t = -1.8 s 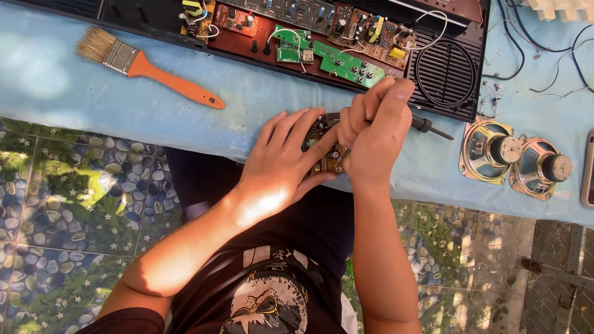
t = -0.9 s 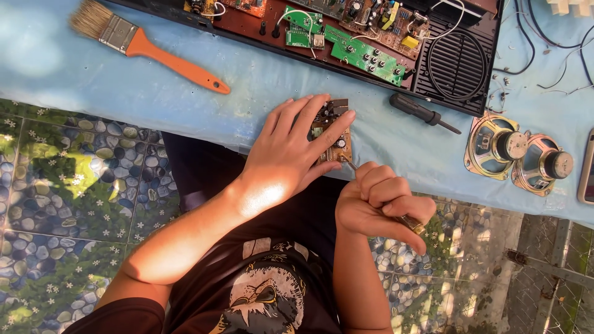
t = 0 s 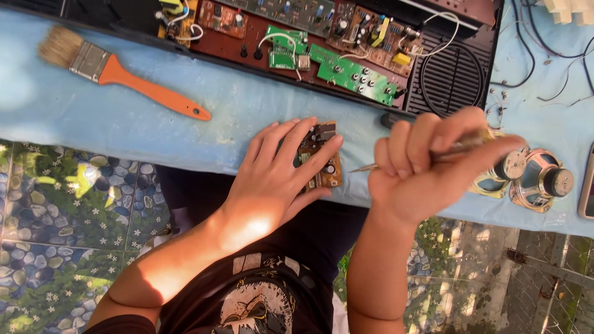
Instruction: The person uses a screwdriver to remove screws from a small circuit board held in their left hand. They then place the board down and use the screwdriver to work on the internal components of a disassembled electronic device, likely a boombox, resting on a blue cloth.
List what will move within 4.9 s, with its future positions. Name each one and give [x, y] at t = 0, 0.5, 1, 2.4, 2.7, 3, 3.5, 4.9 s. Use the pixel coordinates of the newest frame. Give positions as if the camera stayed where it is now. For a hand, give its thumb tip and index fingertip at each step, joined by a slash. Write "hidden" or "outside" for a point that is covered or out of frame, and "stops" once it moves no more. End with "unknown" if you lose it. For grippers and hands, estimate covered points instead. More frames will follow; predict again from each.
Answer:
small brown circuit board with knob: [318, 158] [398, 9] outside outside outside outside outside outside
clear-handled tester screwdriver: [427, 155] [466, 80] [452, 26] [393, 6] outside outside [378, 5] [376, 9]
left hand: [333, 190]/[339, 138] [418, 75]/outside [390, 35]/outside outside outside outside outside outside
right hand: [512, 150]/[438, 154] [421, 60]/[415, 52] outside [416, 13]/[410, 3] [405, 13]/outside [384, 12]/outside [378, 18]/outside [375, 20]/[388, 4]

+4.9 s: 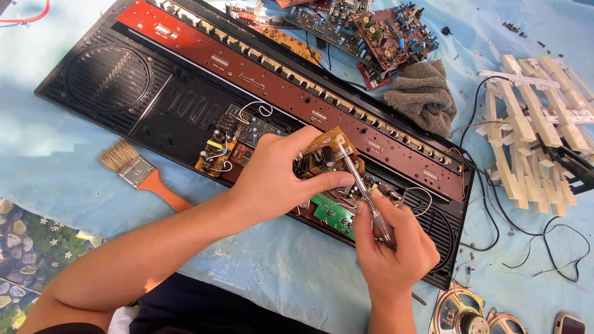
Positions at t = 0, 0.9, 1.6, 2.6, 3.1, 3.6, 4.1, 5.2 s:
left hand: [352, 177]/[327, 161] [344, 165]/[323, 164] [344, 165]/[329, 161] [354, 176]/[336, 170] [352, 172]/[324, 169] [353, 170]/[328, 164] [351, 167]/[328, 163] [343, 181]/[311, 173]

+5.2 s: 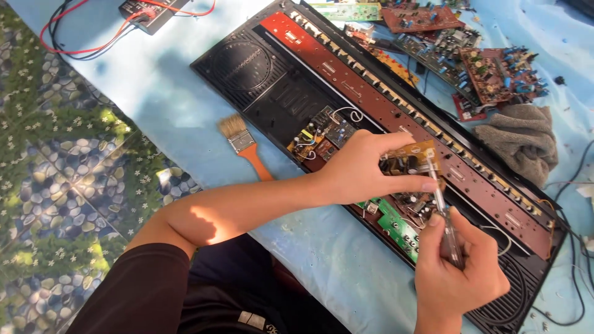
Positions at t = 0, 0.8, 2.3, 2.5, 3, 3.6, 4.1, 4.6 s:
small brown circuit board with knob: [410, 163] [412, 168] outside outside outside outside outside outside
clear-handled tester screwdriver: [443, 212] [451, 220] outside outside outside outside outside outside
left hand: [434, 183]/[398, 173] [440, 185]/[425, 175] outside outside outside outside outside outside/[360, 327]
right hand: [440, 214]/[455, 215] [442, 218]/[458, 218] outside outside outside outside outside outside

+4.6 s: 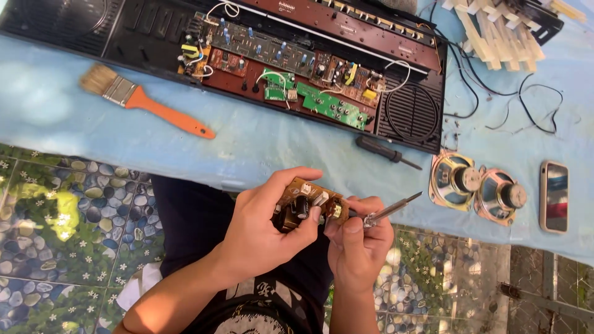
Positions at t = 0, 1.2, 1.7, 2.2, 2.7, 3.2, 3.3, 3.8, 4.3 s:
small brown circuit board with knob: [308, 207] [281, 151] [281, 149] [279, 147] [279, 148] [279, 148] [280, 149] [281, 148] [284, 146]
clear-handled tester screwdriver: [381, 214] [376, 159] [328, 141] [332, 142] [339, 143] [339, 145] [339, 144] [339, 143] [353, 135]
left hand: [317, 210]/[317, 175] [284, 182]/[272, 126] [282, 172]/[275, 127] [286, 170]/[269, 134] [276, 167]/[275, 133] [272, 170]/[276, 135] [270, 167]/[275, 136] [266, 169]/[277, 136] [285, 171]/[283, 136]
right hand: [355, 223]/[348, 210] [381, 172]/[385, 155] [336, 146]/[335, 142] [349, 144]/[341, 144] [358, 147]/[349, 144] [359, 149]/[349, 146] [358, 148]/[348, 146] [357, 147]/[347, 144] [366, 145]/[361, 135]

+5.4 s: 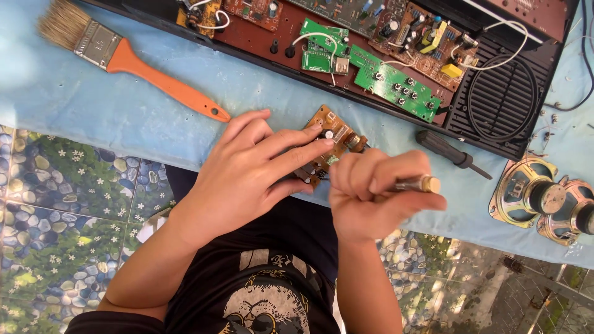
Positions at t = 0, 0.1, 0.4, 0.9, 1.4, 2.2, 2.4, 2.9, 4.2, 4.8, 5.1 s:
small brown circuit board with knob: [325, 147] [323, 146] [321, 145] [321, 147] [324, 149] [327, 149] [327, 150] [321, 156] [305, 234] [340, 316] outside
clear-handled tester screwdriver: [385, 183] [400, 196] [390, 198] [410, 205] [466, 152] [453, 114] [471, 126] [396, 162] [353, 238] [383, 307] [401, 333]
left hand: [310, 185]/[329, 141] [311, 183]/[330, 140] [312, 183]/[329, 140] [312, 186]/[329, 143] [314, 186]/[329, 144] [320, 187]/[332, 146] [314, 189]/[331, 145] [323, 198]/[317, 133] [282, 311]/[330, 224] outside/[332, 239] outside/[349, 281]
right hand: [434, 202]/[377, 186] [460, 227]/[395, 202] [451, 231]/[389, 206] [479, 243]/[404, 211] [548, 175]/[465, 152] [517, 109]/[439, 113] [543, 128]/[456, 128] [365, 144]/[371, 138] [394, 259]/[318, 221] outside/[353, 282] outside/[367, 276]

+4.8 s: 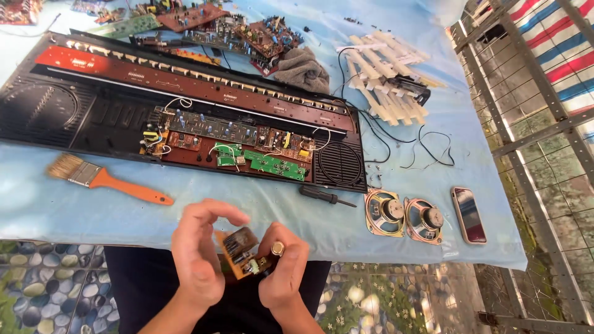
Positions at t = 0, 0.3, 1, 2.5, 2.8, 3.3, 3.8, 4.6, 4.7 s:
small brown circuit board with knob: [241, 252] [239, 261] [242, 292] [251, 293] [243, 276] [269, 243] [291, 250] [326, 260] [329, 261]
clear-handled tester screwdriver: [274, 257] [276, 252] [269, 284] [279, 279] [272, 272] [312, 254] [315, 280] [368, 275] [376, 278]
left hand: [200, 274]/[232, 218] [251, 262]/[239, 226] [210, 318]/[257, 267] [231, 318]/[270, 273] [210, 290]/[259, 256] [231, 212]/[285, 211] [242, 274]/[279, 250] [313, 299]/[280, 277] [313, 304]/[282, 278]
right hand: [295, 246]/[262, 261] [284, 279]/[263, 245] [286, 309]/[246, 243] [298, 264]/[257, 252] [301, 313]/[256, 237] [298, 266]/[304, 256] [293, 279]/[294, 230] [364, 263]/[324, 242] [371, 261]/[334, 244]

